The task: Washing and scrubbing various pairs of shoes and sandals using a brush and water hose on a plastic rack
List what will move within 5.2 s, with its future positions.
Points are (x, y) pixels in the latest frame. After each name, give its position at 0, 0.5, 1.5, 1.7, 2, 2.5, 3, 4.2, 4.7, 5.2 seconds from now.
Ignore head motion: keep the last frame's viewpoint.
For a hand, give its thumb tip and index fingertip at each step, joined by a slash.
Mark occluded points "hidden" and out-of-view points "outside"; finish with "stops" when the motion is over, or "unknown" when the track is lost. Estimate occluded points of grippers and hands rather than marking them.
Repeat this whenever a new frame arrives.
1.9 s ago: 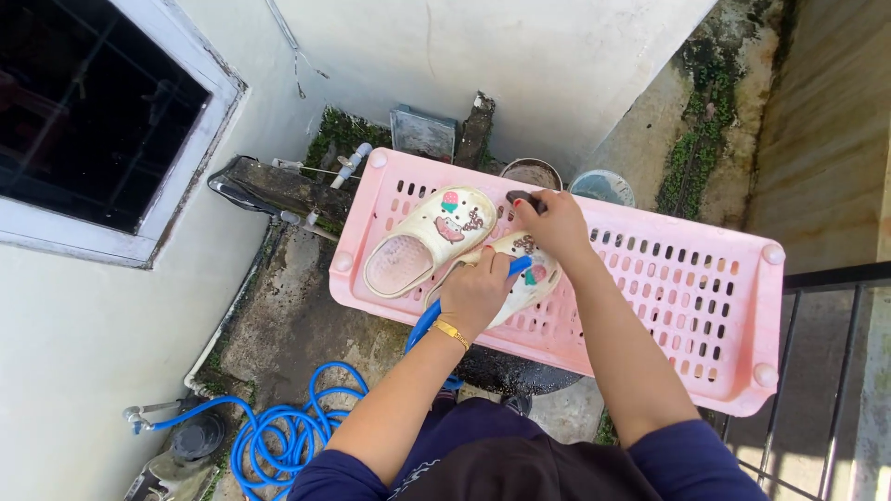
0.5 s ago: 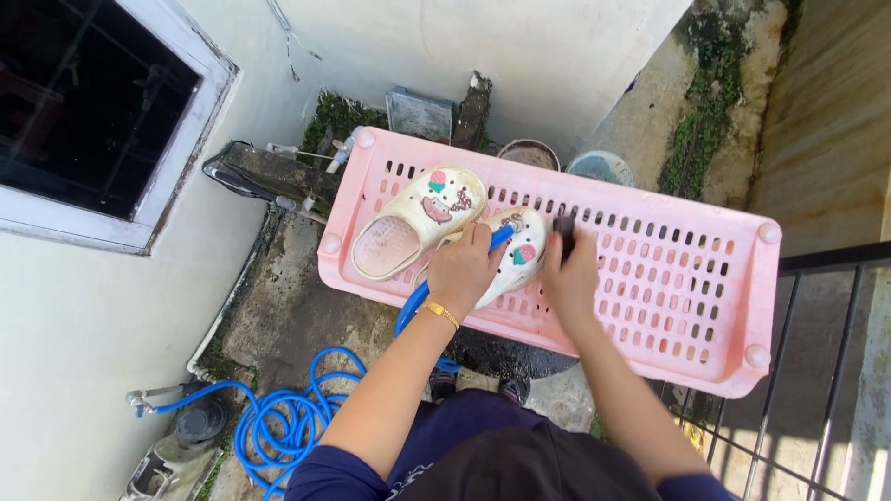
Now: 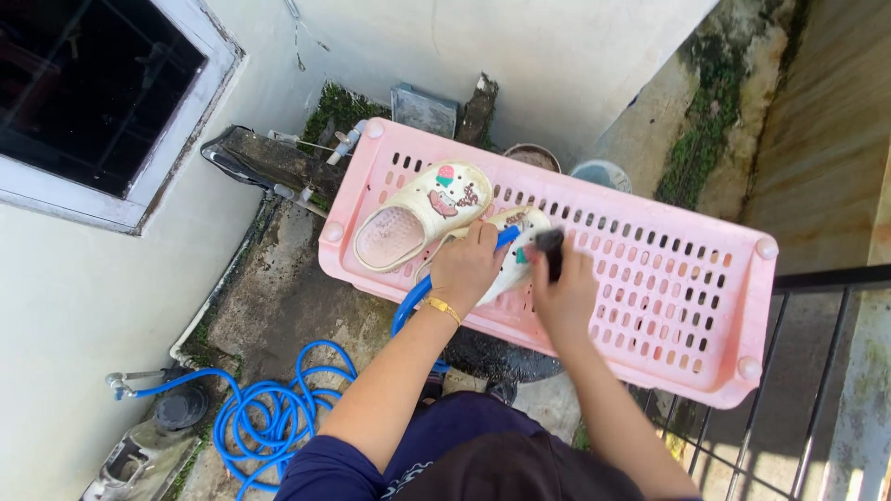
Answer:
cream clog with charms: (507, 256) (506, 248) (502, 252) (501, 252) (500, 252) (502, 249) (501, 249) (499, 247) (494, 251) (528, 280)
dark scrub brush: (550, 250) (515, 270) (530, 259) (565, 244) (555, 257) (549, 255) (513, 292) (558, 211) (516, 236) (578, 297)
blue water hose: (505, 237) (492, 221) (471, 270) (472, 269) (471, 266) (467, 263) (466, 260) (464, 262) (456, 232) (504, 295)
left hand: (506, 242)/(488, 238) (492, 232)/(476, 225) (474, 310)/(462, 270) (473, 312)/(461, 272) (472, 309)/(461, 268) (470, 306)/(459, 268) (476, 294)/(458, 262) (482, 285)/(458, 266) (474, 249)/(452, 237) (510, 327)/(493, 287)
right hand: (536, 252)/(556, 237) (511, 272)/(534, 247) (523, 275)/(548, 251) (534, 265)/(557, 245) (528, 277)/(553, 258) (523, 271)/(547, 261) (505, 294)/(529, 285) (539, 227)/(566, 203) (480, 265)/(539, 218) (544, 312)/(593, 276)

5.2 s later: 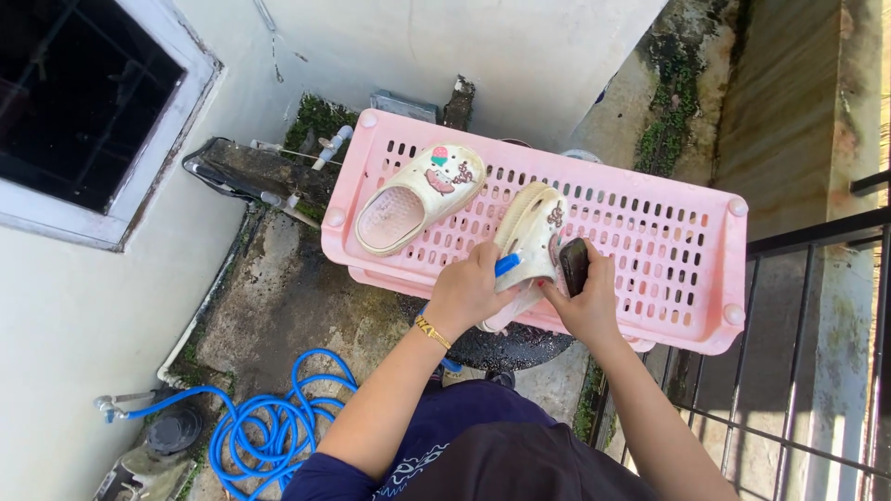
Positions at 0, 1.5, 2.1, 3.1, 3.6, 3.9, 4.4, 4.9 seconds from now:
cream clog with charms: (526, 250) (570, 229) (562, 236) (565, 226) (581, 217) (581, 235) (576, 222) (571, 217)
dark scrub brush: (574, 264) (544, 229) (563, 247) (535, 260) (569, 236) (598, 239) (582, 222) (586, 224)
blue water hose: (505, 264) (520, 256) (511, 258) (510, 255) (543, 247) (570, 221) (553, 228) (544, 225)
left hand: (514, 294)/(495, 258) (529, 289)/(511, 253) (528, 291)/(506, 254) (535, 285)/(499, 253) (563, 260)/(540, 239) (577, 233)/(571, 206) (574, 254)/(550, 222) (560, 252)/(539, 224)
right hand: (543, 282)/(585, 243) (551, 240)/(578, 207) (563, 253)/(592, 221) (540, 267)/(562, 226) (560, 247)/(591, 219) (592, 249)/(610, 231) (580, 216)/(610, 191) (576, 233)/(605, 205)

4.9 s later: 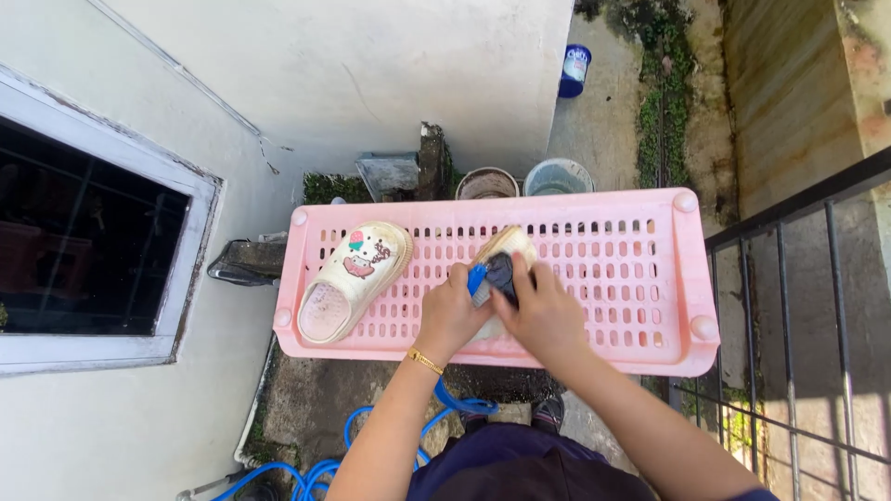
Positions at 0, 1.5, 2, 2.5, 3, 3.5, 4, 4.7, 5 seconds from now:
cream clog with charms: (501, 264) (496, 277) (486, 276) (496, 280) (498, 295) (527, 300) (523, 299) (507, 308) (504, 312)
dark scrub brush: (503, 276) (513, 308) (515, 244) (528, 222) (580, 249) (609, 287) (519, 311) (523, 272) (516, 258)
blue water hose: (476, 278) (484, 300) (473, 287) (479, 288) (413, 291) (470, 340) (481, 333) stops
left hand: (499, 303)/(471, 278) (496, 308)/(482, 292) (495, 298)/(477, 290) (498, 300)/(476, 287) (447, 299)/(426, 287) (508, 398)/(470, 340) (502, 381)/(468, 330) (498, 369)/(468, 329) (497, 370)/(469, 334)
right hand: (495, 287)/(518, 251) (505, 313)/(531, 282) (506, 257)/(524, 232) (524, 230)/(533, 222) (547, 258)/(590, 244) (593, 279)/(600, 291) (514, 324)/(529, 286) (522, 289)/(534, 256) (511, 276)/(523, 245)

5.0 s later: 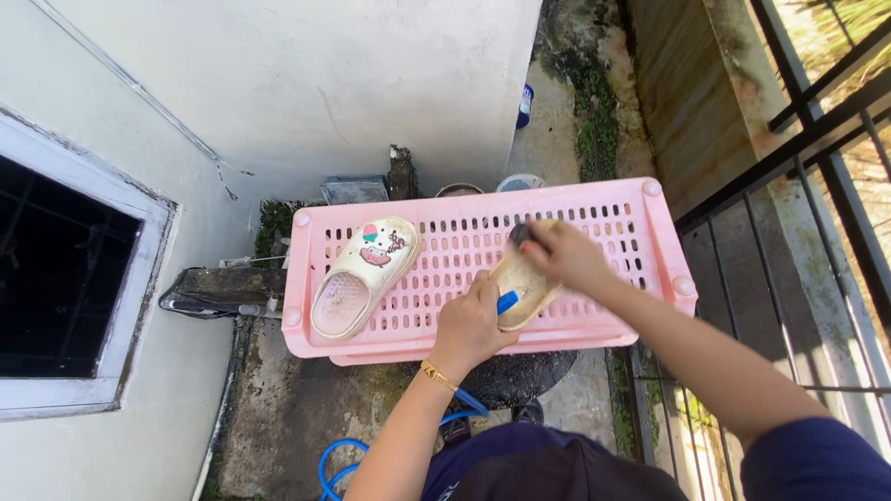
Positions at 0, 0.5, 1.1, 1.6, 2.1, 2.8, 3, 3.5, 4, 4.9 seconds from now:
cream clog with charms: (523, 278) (537, 270) (528, 276) (536, 272) (533, 275) (533, 269) (525, 282) (524, 271) (480, 292) (478, 293)
dark scrub brush: (522, 237) (499, 257) (545, 251) (574, 259) (544, 271) (508, 261) (523, 231) (607, 236) (565, 282) (519, 245)
blue water hose: (505, 302) (498, 303) (496, 303) (502, 302) (500, 305) (495, 306) (496, 304) (468, 289) (512, 281) (508, 298)
left hand: (520, 334)/(493, 301) (519, 338)/(489, 302) (520, 336)/(489, 297) (526, 336)/(493, 298) (524, 334)/(490, 299) (517, 334)/(488, 302) (517, 333)/(487, 302) (501, 323)/(467, 275) (539, 323)/(500, 278) (528, 315)/(497, 296)
right hand: (520, 252)/(526, 226) (510, 259)/(516, 229) (544, 267)/(556, 239) (561, 277)/(573, 251) (550, 268)/(566, 241) (521, 270)/(524, 241) (522, 247)/(537, 223) (567, 253)/(612, 227) (533, 293)/(577, 266) (516, 257)/(528, 237)

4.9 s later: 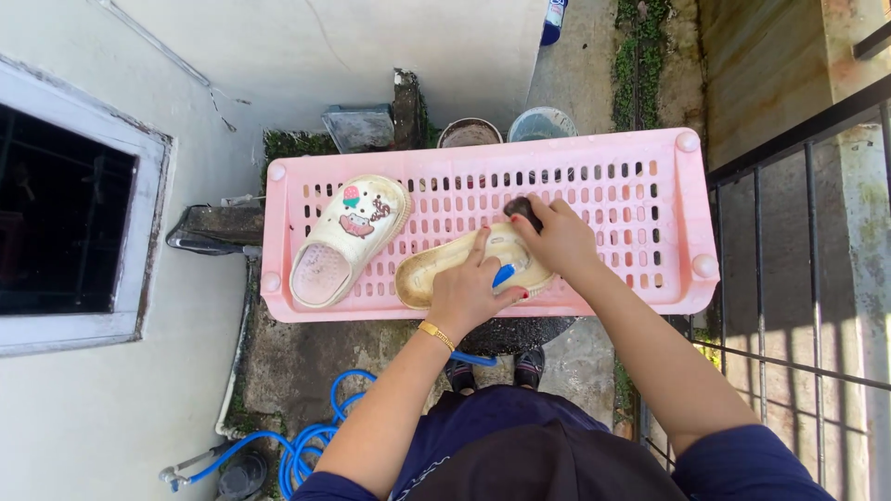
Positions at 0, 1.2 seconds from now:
dark scrub brush: (522, 212) (561, 280)
right hand: (516, 226)/(533, 202) (556, 285)/(576, 255)

